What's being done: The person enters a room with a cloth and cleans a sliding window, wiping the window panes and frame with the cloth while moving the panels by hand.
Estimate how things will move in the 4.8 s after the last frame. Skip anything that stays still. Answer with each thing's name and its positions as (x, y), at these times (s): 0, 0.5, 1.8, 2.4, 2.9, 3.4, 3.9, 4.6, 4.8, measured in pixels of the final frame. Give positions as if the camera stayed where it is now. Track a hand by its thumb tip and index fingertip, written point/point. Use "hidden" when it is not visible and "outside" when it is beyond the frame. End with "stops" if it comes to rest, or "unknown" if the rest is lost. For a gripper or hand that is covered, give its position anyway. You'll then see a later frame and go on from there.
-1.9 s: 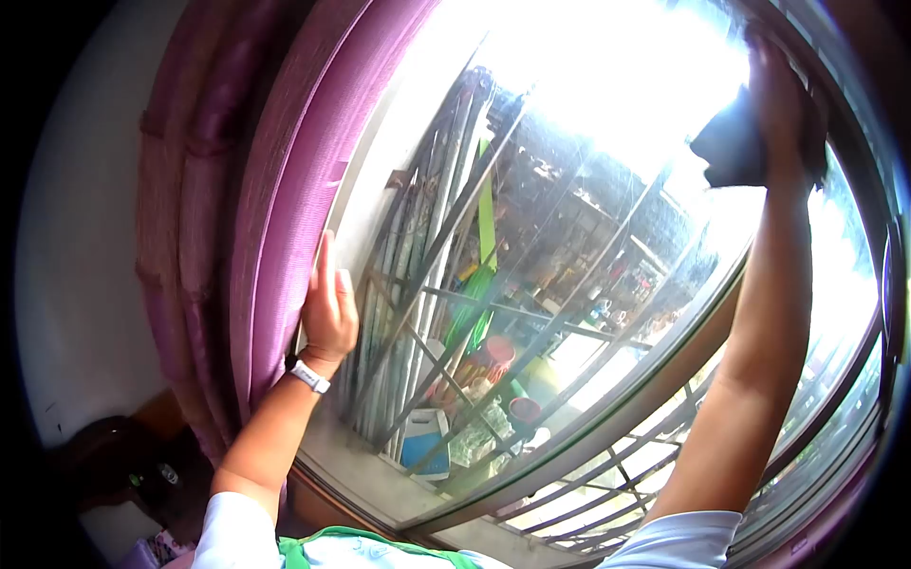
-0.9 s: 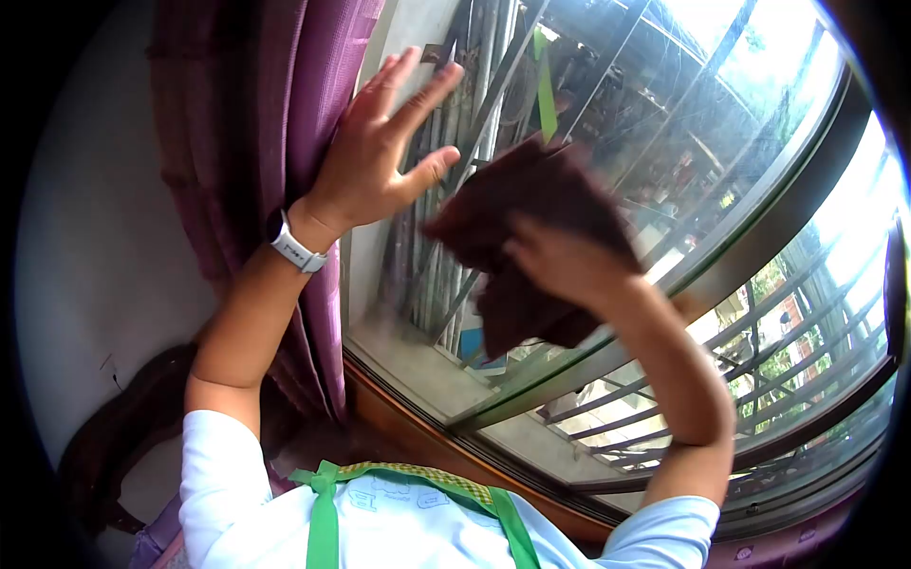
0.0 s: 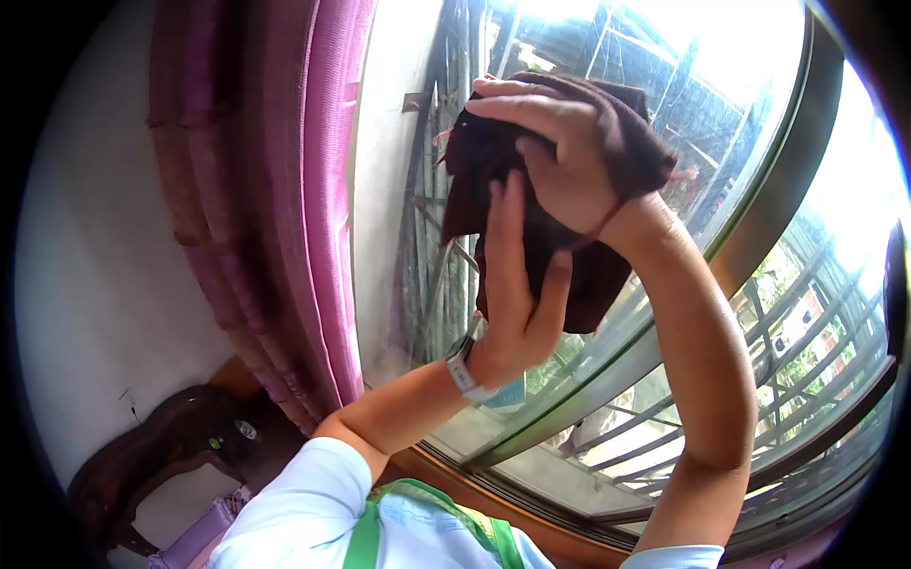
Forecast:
dark maroon cloth: (558, 192) (398, 16) (352, 309) (389, 357) (548, 317) (448, 407) (706, 222) (624, 389) (628, 378)
left hand: (556, 248)/(524, 179) (418, 3)/outside (355, 312)/(355, 303) (395, 356)/(383, 348) (591, 377)/(585, 335) (459, 416)/(463, 397) (704, 283)/(730, 243) (616, 430)/(666, 396) (613, 415)/(651, 363)
right hand: (531, 136)/(488, 101) (702, 192)/(686, 163) (670, 222)/(673, 206) (661, 233)/(665, 211) (689, 331)/(686, 304) (593, 488)/(587, 480) (609, 451)/(636, 418) (592, 447)/(652, 404) (573, 395)/(614, 364)

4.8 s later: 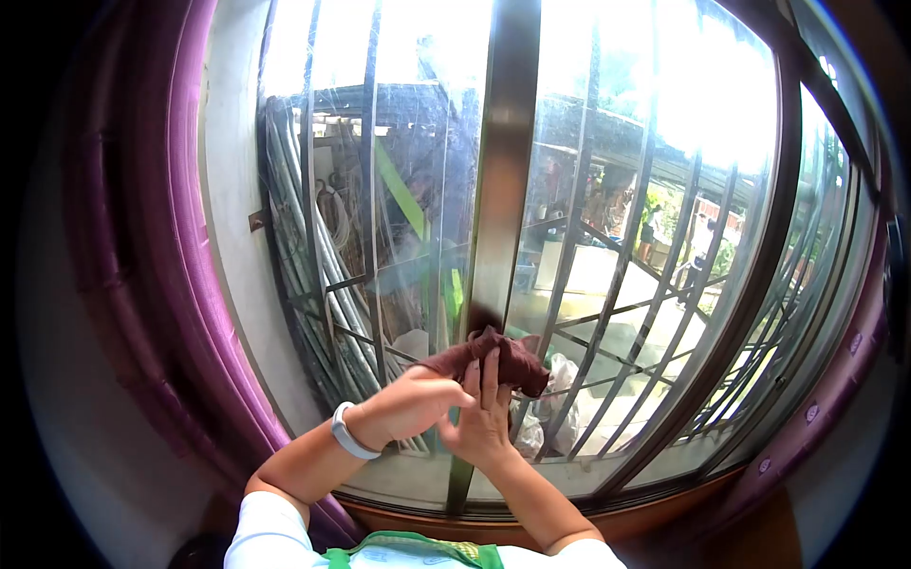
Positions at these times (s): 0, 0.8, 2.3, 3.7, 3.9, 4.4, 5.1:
dark maroon cloth: (491, 363) (599, 35) (531, 342) (587, 240) (720, 238) (712, 103) (756, 278)
left hand: (470, 394)/(492, 341) (516, 267)/(518, 202) (520, 281)/(509, 210) (544, 276)/(528, 211) (548, 279)/(525, 210) (542, 279)/(522, 213) (548, 286)/(519, 209)
right hand: (455, 398)/(470, 358) outside (497, 358)/(496, 325) (559, 254)/(564, 199) (709, 213)/(725, 194) (698, 45)/(705, 41) (758, 256)/(768, 247)

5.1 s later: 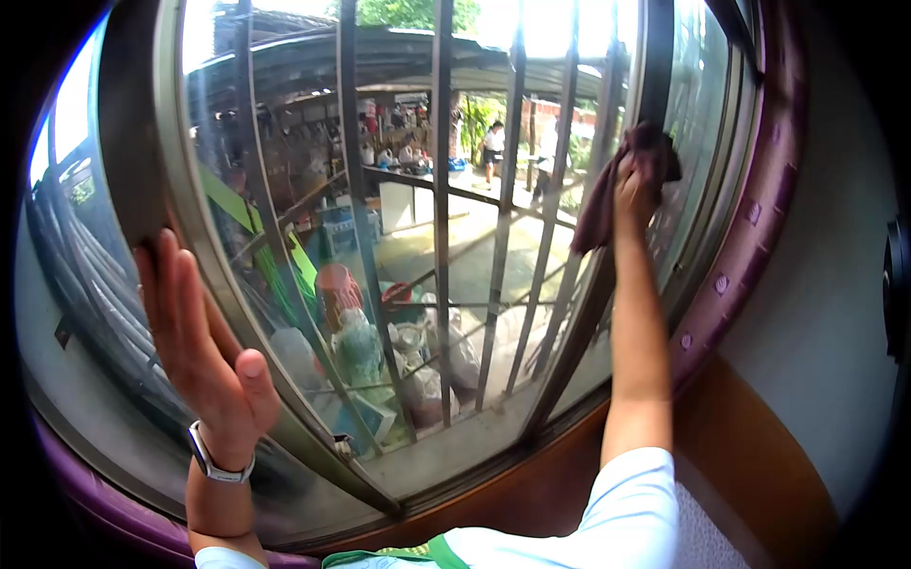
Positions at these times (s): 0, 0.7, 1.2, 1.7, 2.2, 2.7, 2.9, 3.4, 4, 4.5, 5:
dark maroon cloth: (631, 178) (572, 349) (589, 201) (452, 216) (410, 160) (571, 248) (556, 334) (519, 369) (510, 391) (493, 466) (248, 285)
right hand: (629, 150)/(641, 137) (562, 334)/(571, 318) (557, 172)/(559, 173) (418, 223)/(432, 156) (343, 71)/outside (544, 222)/(552, 217) (549, 317)/(563, 289) (524, 336)/(512, 337) (506, 374)/(525, 358) (488, 442)/(486, 446) (284, 189)/(258, 123)

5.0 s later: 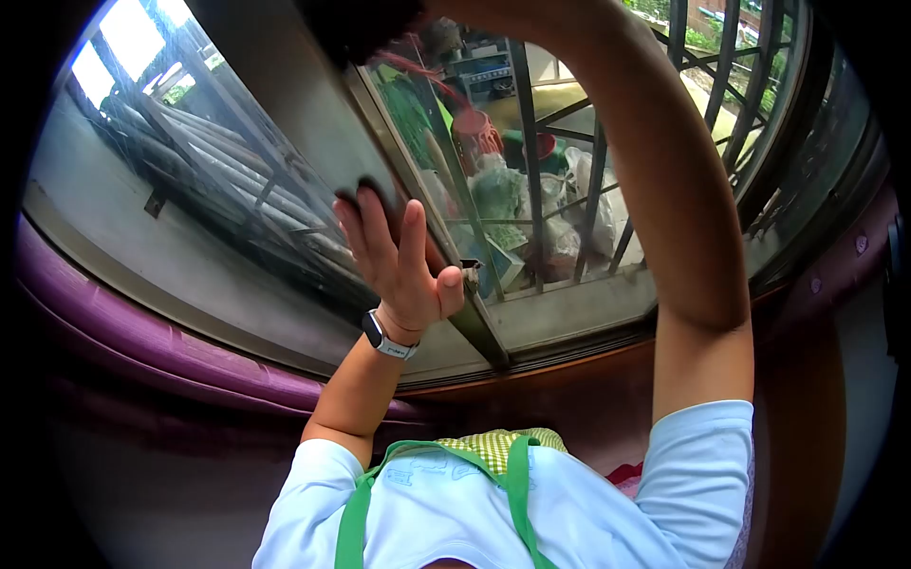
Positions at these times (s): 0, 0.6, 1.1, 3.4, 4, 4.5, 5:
dark maroon cloth: (363, 26) (498, 234) hidden (502, 298) (662, 287) (510, 324) (675, 260)
left hand: (457, 270)/(411, 188) (446, 290)/(390, 237) (447, 289)/(385, 234) unknown

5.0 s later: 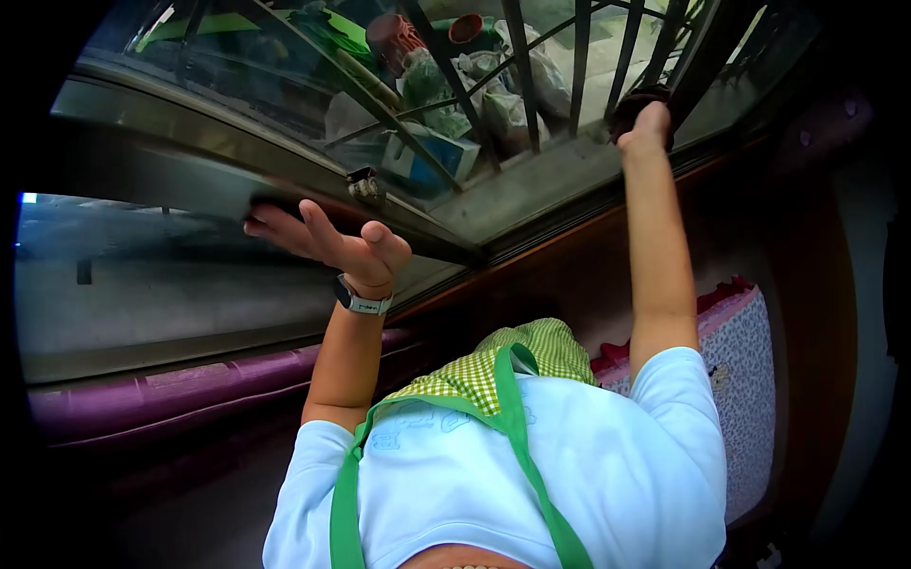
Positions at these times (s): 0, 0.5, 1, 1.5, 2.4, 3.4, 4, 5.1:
dark maroon cloth: (641, 108) (458, 193) (631, 142) (488, 237) (468, 236) (594, 168) (670, 133) (648, 155)
left hand: (370, 229)/(297, 195) (374, 229)/(299, 197) (379, 221)/(303, 191) (379, 220)/(308, 191) (383, 209)/(313, 192) (354, 213)/(302, 198) (352, 205)/(293, 186) (373, 205)/(311, 190)
right hand: (640, 100)/(629, 93) (492, 166)/(480, 152) (608, 141)/(627, 138) (517, 219)/(502, 215) (489, 208)/(486, 209) unknown

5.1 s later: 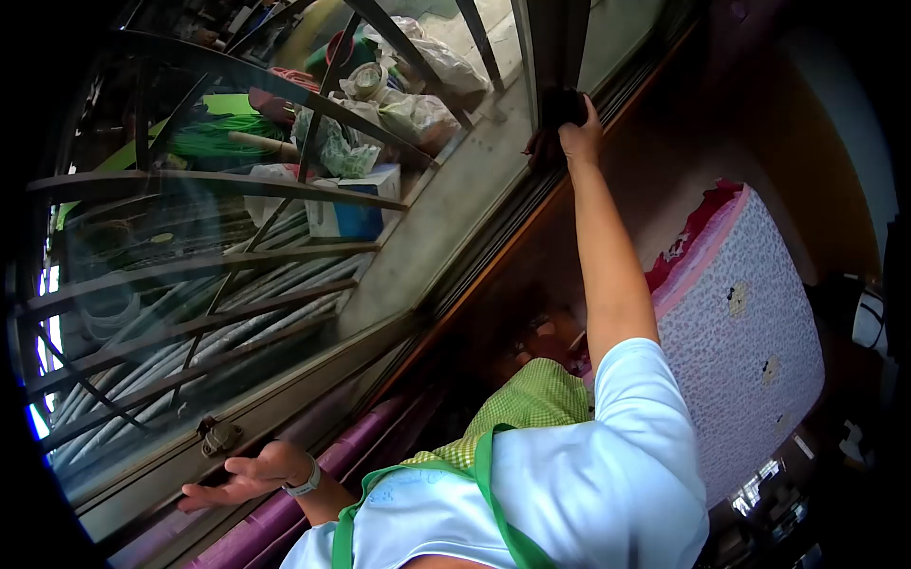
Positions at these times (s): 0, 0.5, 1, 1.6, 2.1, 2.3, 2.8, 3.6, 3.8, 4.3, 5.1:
dark maroon cloth: (558, 121) (511, 193) (429, 301) (471, 308) (440, 314) (435, 307) (428, 304) (429, 301) (433, 305) (484, 220) (384, 342)
metal-framed sliding glass panel: (214, 505) (214, 505) (214, 505) (214, 505) (214, 505) (214, 505) (214, 505) (344, 378) (351, 382) (343, 400) (379, 320)
purple curtain: (306, 498) (306, 498) (306, 498) (306, 498) (306, 498) (306, 498) (306, 498) (306, 498) (306, 498) (306, 498) (340, 486)
left hand: (222, 463)/(180, 481) (231, 464)/(187, 478) (236, 461)/(183, 476) (273, 494)/(246, 496) (326, 488)/(302, 483) (298, 476)/(267, 479) (281, 391)/(240, 449) (263, 390)/(240, 430) (302, 393)/(280, 421) (349, 418)/(328, 424) (335, 451)/(319, 453)
right hand: (567, 116)/(582, 90) (516, 189)/(536, 169) (434, 304)/(433, 289) (465, 305)/(461, 291) (427, 313)/(431, 303) (423, 306)/(437, 296) (418, 305)/(429, 299) (419, 309)/(433, 296) (421, 314)/(437, 294) (464, 215)/(491, 199) (372, 345)/(381, 335)

